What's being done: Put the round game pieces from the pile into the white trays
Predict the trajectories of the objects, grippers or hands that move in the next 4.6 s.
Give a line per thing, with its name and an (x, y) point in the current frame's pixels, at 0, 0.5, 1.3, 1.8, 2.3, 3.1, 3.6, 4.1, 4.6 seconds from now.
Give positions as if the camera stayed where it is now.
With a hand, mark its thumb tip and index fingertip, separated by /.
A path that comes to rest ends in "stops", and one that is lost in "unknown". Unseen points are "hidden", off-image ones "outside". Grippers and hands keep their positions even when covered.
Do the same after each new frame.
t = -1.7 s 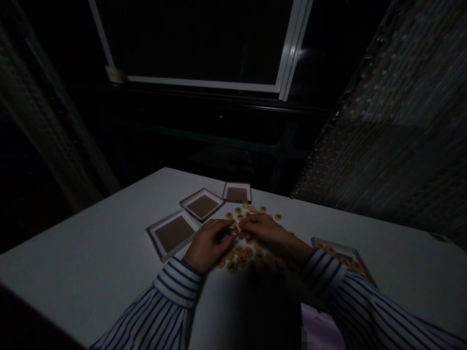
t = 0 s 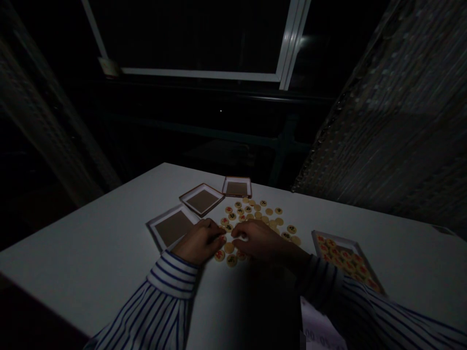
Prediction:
round wooden game piece: hidden (228, 240) (234, 224) (233, 227) (232, 240) (229, 245) hidden hidden hidden
left hand: (224, 239)/(228, 234) (219, 226)/(226, 222) (229, 233)/(232, 218) (233, 233)/(235, 226) (233, 243)/(236, 239) (232, 247)/(235, 243) (245, 216)/(245, 211) (241, 186)/(240, 185) (230, 190)/(231, 190)
right hand: (236, 241)/(233, 239) (228, 251)/(228, 245) (237, 220)/(234, 223) (237, 221)/(235, 223) (253, 219)/(251, 220) (273, 215)/(270, 216) (298, 201)/(292, 201) (286, 202)/(280, 200) (262, 202)/(258, 201)

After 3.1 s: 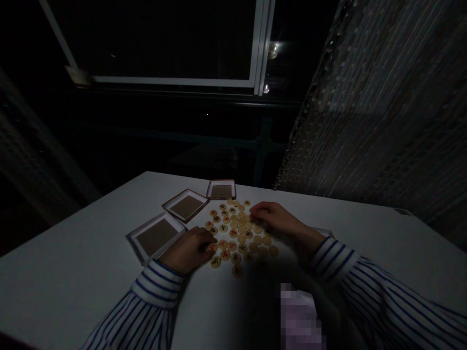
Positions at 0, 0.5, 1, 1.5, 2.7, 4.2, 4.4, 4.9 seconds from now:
round wooden game piece with red character: hidden hidden hidden hidden (234, 197) (234, 192) (236, 192) (248, 199)
left hand: (215, 249)/(219, 245) (225, 217)/(226, 212) (222, 189)/(222, 187) (212, 193)/(214, 193) (220, 196)/(224, 194) (235, 195)/(237, 193) (237, 195)/(239, 193) (250, 202)/(251, 197)
right hand: (253, 214)/(250, 214) (274, 198)/(269, 198) (265, 200)/(261, 199) (245, 202)/(242, 201) (237, 197)/(236, 199) (243, 192)/(240, 196) (248, 194)/(245, 198) (266, 198)/(262, 202)

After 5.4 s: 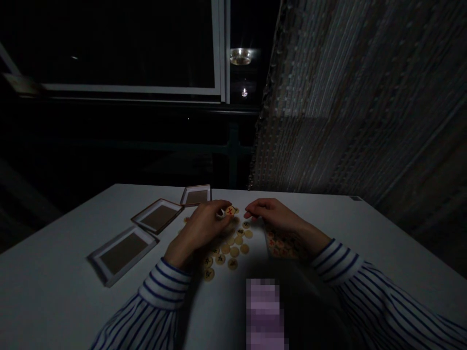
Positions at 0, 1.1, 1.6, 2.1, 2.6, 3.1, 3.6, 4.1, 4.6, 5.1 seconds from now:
round wooden game piece with red character: (231, 211) (266, 229) (271, 231) (271, 230) (281, 222) (288, 224) (288, 227) (288, 228) hidden hidden
left hand: (233, 215)/(233, 207) (272, 229)/(268, 226) (271, 228)/(272, 225) (269, 227)/(269, 225) (269, 235)/(271, 231) (269, 240)/(272, 235) stops
right hand: (249, 208)/(246, 212) (273, 229)/(269, 228) (275, 231)/(270, 229) (274, 235)/(267, 226) (284, 226)/(278, 218) (289, 226)/(287, 223) (288, 229)/(286, 225) (288, 228)/(286, 227) (291, 230)/(288, 231) (291, 230)/(289, 231)

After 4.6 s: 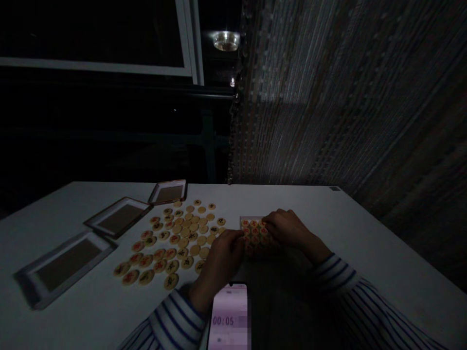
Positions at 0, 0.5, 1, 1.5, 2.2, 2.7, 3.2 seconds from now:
right hand: (268, 225)/(265, 226) (268, 225)/(266, 226) (268, 225)/(265, 226) (267, 225)/(265, 225) (256, 224)/(255, 224) (256, 224)/(254, 223) (259, 220)/(256, 202)

